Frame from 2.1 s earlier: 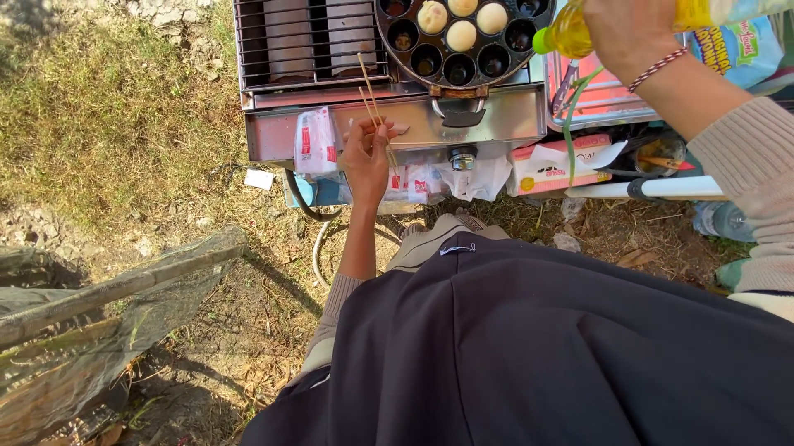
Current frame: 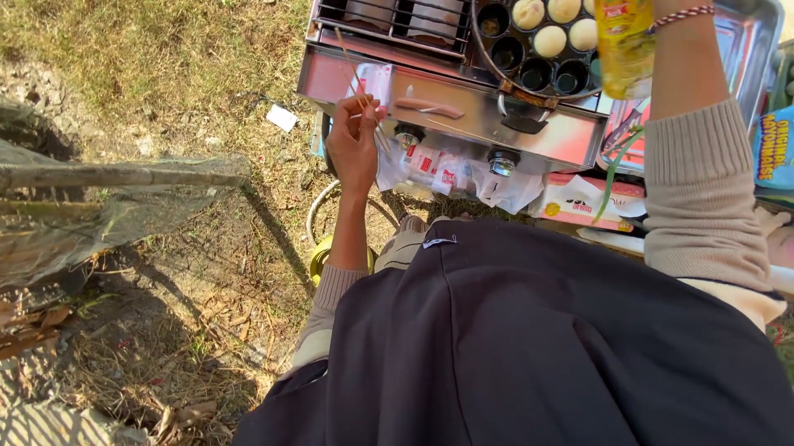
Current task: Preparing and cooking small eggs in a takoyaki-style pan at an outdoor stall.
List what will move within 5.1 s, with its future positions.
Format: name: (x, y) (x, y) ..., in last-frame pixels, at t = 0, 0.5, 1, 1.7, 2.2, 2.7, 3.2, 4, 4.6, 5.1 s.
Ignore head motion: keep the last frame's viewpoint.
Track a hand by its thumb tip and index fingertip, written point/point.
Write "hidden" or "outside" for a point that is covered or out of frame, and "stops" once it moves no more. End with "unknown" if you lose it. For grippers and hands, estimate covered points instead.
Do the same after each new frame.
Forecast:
bamboo skewer: (370, 114) (300, 122) (340, 122) (469, 113) (469, 78) (491, 54) (500, 48) (451, 50) (457, 34) (461, 8)
bamboo skewer: (357, 82) (277, 97) (323, 94) (554, 129) (629, 88) (639, 94) (620, 88) (572, 100) (598, 86) (603, 38)
small round egg ball: (550, 41) (550, 41) (550, 41) (550, 41) (550, 41) (550, 41) (561, 56) (515, 62) (509, 59) (509, 59)
left hand: (371, 107)/(370, 100) (281, 96)/(278, 88) (329, 100)/(326, 89) (479, 117)/(474, 108) (456, 79)/(454, 75) (482, 52)/(477, 49) (492, 43)/(486, 41) (440, 42)/(434, 43) (452, 25)/(444, 24) outside

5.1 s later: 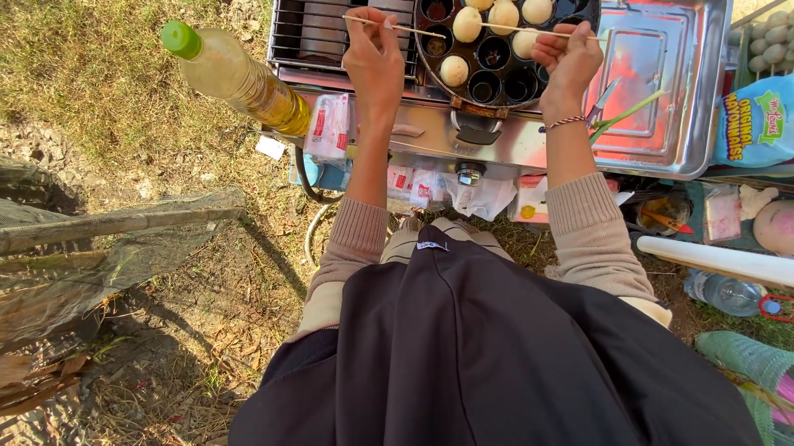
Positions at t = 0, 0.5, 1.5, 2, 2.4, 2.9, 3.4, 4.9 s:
bamboo skewer: (395, 26) (381, 29) outside outside outside outside outside outside
bamboo skewer: (543, 32) (507, 48) (566, 39) (540, 17) (497, 12) (536, 10) (492, 7) outside
small round egg ball: (466, 25) (438, 39) stops
small round egg ball: (504, 17) (504, 17) (505, 13) outside outside outside stops
small round egg ball: (479, 2) (479, 2) (479, 2) (479, 2) (479, 2) outside outside hidden
left hand: (386, 18)/(377, 20) (376, 21)/(367, 22) outside outside outside outside outside outside
right hand: (585, 20)/(558, 29) (547, 39)/(523, 45) (604, 35)/(581, 41) (586, 15)/(559, 16) (533, 5)/(510, 8) (568, 11)/(548, 16) outside/(500, 5) outside

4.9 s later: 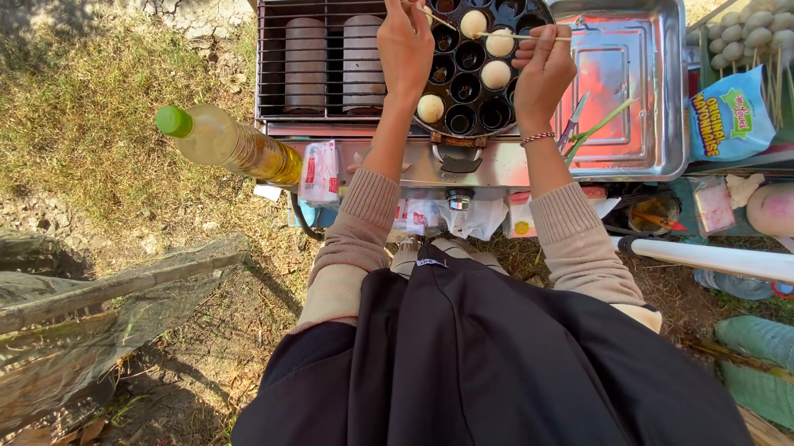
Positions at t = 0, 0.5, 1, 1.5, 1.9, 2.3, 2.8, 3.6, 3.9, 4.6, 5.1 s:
bamboo skewer: (432, 16) (433, 15) (428, 14) (411, 0) outside (458, 33) (464, 41) (453, 56) (436, 70) (423, 91) (429, 85)
bamboo skewer: (526, 37) (538, 33) (515, 1) outside (518, 6) (591, 50) (581, 84) (572, 70) (563, 83) (541, 114) (552, 123)
small round egg ball: (496, 74) (496, 74) (496, 74) (496, 74) (496, 74) (496, 74) (506, 72) (502, 75) (487, 86) (474, 106) (476, 111)
small round egg ball: (473, 24) (475, 23) (473, 23) (469, 11) outside (470, 16) (470, 16) (470, 16) hidden hidden hidden
left hand: (416, 3)/outside (422, 3)/outside (422, 1)/outside outside outside (453, 20)/(445, 14) (459, 31)/(453, 25) (444, 44)/(437, 39) (431, 61)/(423, 56) (416, 81)/(408, 77) (425, 76)/(416, 71)
right hand: (555, 25)/(539, 33) (566, 21)/(549, 30) outside outside outside (630, 24)/(607, 41) (628, 72)/(598, 82) (621, 52)/(594, 61) (613, 69)/(584, 79) (592, 108)/(568, 113) (582, 115)/(562, 121)

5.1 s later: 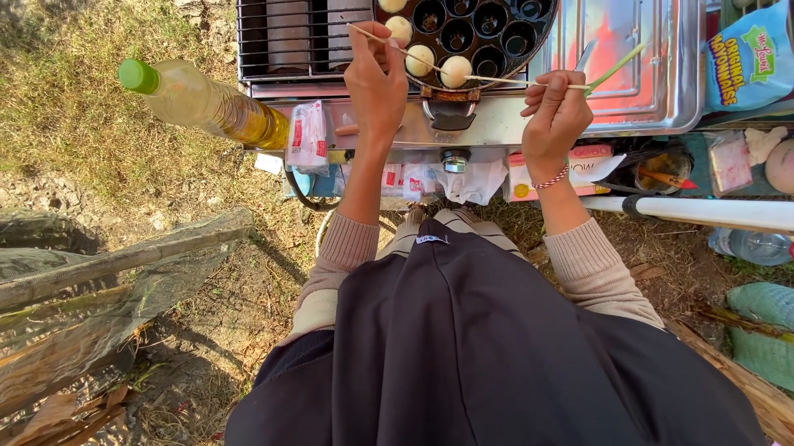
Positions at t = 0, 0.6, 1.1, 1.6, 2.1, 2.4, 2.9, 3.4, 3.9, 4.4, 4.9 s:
bamboo skewer: (397, 48) (406, 16) outside outside outside (441, 46) (402, 77) (368, 145) (346, 171) (428, 136) (432, 129)
bamboo skewer: (527, 82) (563, 24) outside outside (569, 32) (564, 66) (582, 82) (502, 141) (586, 155) (465, 128) (467, 123)
small round egg ball: outside outside outside outside (489, 37) (485, 64) stops
left hand: (392, 39)/(382, 33) (395, 9)/(387, 4) outside outside (431, 1)/outside (433, 40)/(426, 34) (399, 60)/(390, 56) (353, 129)/(346, 123) (334, 171)/(335, 161) (439, 160)/(444, 136) (445, 160)/(431, 129)
right hand: (557, 71)/(539, 80) (593, 17)/(574, 23) outside outside (625, 19)/(594, 30) (616, 55)/(587, 63) (654, 69)/(621, 77) (552, 117)/(534, 128) (660, 149)/(628, 155) (466, 159)/(462, 143) (459, 154)/(462, 133)

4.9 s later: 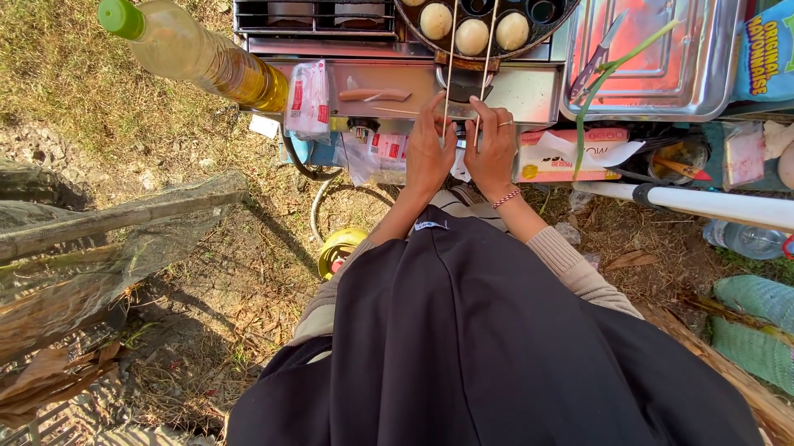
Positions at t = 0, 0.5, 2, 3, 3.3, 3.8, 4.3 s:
bamboo skewer: (450, 72) (408, 14) stops
bamboo skewer: (486, 72) (458, 40) stops
sausage in plastic wrapper: (373, 94) (373, 94) (427, 90) (409, 86) (407, 86) (391, 65) (386, 74)
small knife: (595, 59) (595, 59) outside (422, 38) outside (413, 76) (392, 21)
left hand: (453, 126)/(441, 91) (434, 123)/(406, 97) (432, 54)/(439, 36) (407, 49)/(414, 31) (386, 43)/(398, 30) (356, 26)/(375, 12) (366, 41)/(375, 16)
right hand: (469, 120)/(474, 97) (482, 126)/(490, 95) (545, 18)/outside (435, 58)/(422, 35) outside (416, 81)/(417, 76) (400, 61)/outside

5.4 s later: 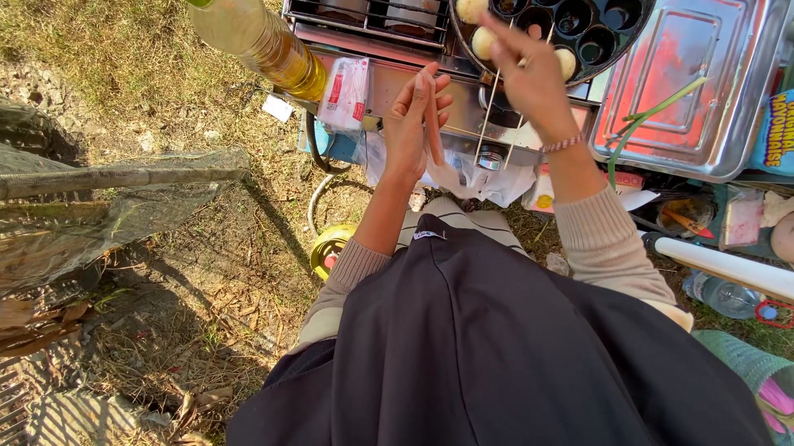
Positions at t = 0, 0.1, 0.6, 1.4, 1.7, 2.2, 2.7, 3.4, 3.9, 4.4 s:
sausage in plastic wrapper: (433, 119) (435, 119) (436, 113) (434, 105) (439, 103) (441, 99) (436, 109) (443, 109) (446, 119) (450, 118)
small knife: hidden hidden (435, 72) (432, 63) (430, 59) (428, 52) (434, 59) (443, 69) outside (455, 84)
small sausage slice: (485, 17) outside outside stops
left hand: (421, 81)/(433, 68) (424, 78)/(438, 66) (425, 85)/(429, 66) (426, 66)/(439, 52) (430, 59)/(444, 45) (426, 67)/(428, 48) (424, 70)/(434, 54) (433, 77)/(437, 60) (435, 85)/(450, 73) (443, 84)/(451, 67)
right hand: (491, 49)/(481, 20) (526, 3)/outside (457, 96)/(443, 68) (505, 12)/(496, 6) unknown

